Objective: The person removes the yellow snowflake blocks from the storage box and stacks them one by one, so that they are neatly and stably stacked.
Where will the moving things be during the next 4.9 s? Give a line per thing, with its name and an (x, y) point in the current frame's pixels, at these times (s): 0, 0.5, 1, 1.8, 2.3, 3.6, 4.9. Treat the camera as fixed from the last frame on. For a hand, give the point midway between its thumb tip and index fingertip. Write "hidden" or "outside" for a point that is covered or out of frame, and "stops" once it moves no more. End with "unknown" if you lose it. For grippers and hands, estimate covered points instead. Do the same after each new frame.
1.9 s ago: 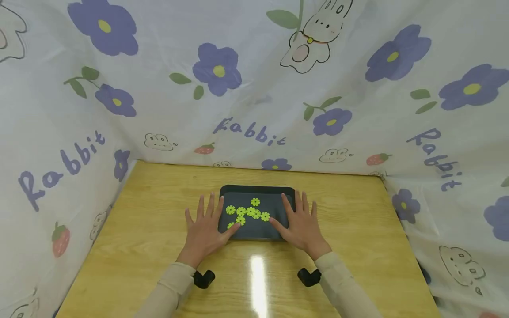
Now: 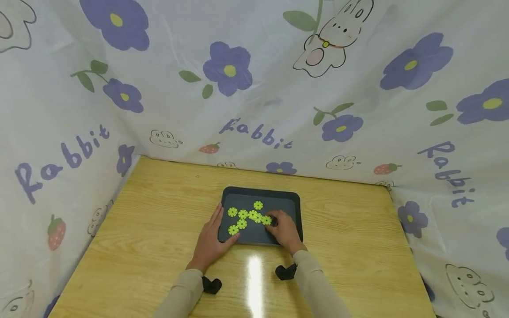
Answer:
yellow snowflake block: (266, 220) (267, 220) (269, 220) (316, 221) stops
right hand: (258, 220) (257, 220) (260, 219) (307, 221) (309, 222) (267, 211) (252, 213)

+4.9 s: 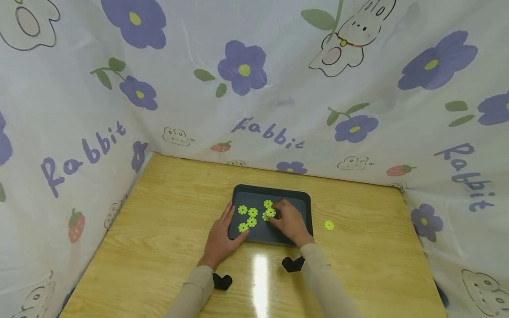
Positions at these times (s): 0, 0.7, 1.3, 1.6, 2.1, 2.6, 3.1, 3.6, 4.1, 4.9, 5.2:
yellow snowflake block: (270, 212) (328, 215) (330, 223) stops
right hand: (262, 212) (318, 215) (323, 223) (322, 223) (320, 222) (320, 222) (319, 210) (284, 200) (260, 214) stops

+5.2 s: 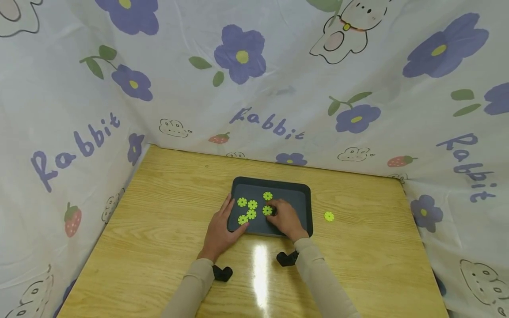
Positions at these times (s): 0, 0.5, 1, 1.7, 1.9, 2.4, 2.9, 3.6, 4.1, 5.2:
yellow snowflake block: (267, 210) (269, 209) (290, 201) (336, 209) (333, 213) stops
right hand: (259, 210) (260, 208) (281, 201) (326, 207) (324, 212) (322, 213) (322, 213) (313, 193) (265, 199) (236, 216)

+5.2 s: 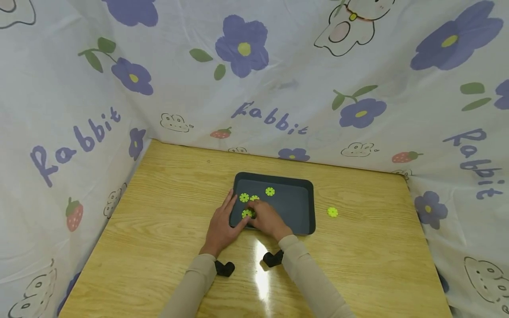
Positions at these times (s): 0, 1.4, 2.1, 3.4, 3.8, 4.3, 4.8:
yellow snowflake block: (247, 214) (294, 206) (343, 210) (334, 211) stops
right hand: (238, 212) (284, 206) (333, 209) (325, 209) (326, 203) (292, 189) (252, 206)

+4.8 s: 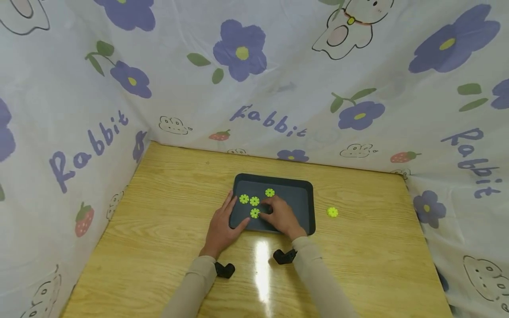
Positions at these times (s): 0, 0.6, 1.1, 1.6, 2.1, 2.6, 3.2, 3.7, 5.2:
yellow snowflake block: (255, 213) (255, 214) (256, 214) (257, 215) (275, 208) (306, 201) (342, 204) (336, 210) (333, 211)
right hand: (252, 208) (247, 213) (248, 213) (248, 214) (266, 208) (297, 201) (331, 202) (327, 209) (323, 210)

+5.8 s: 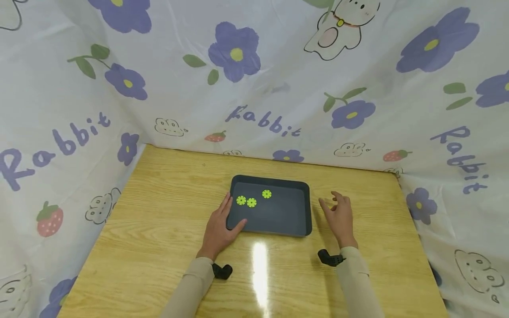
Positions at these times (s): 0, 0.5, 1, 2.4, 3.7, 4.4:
yellow snowflake block: (266, 193) (266, 193) (266, 195) (271, 197) (333, 201) (331, 209)
right hand: (316, 195) (273, 186) (257, 194) (261, 197) (322, 198) (321, 207)

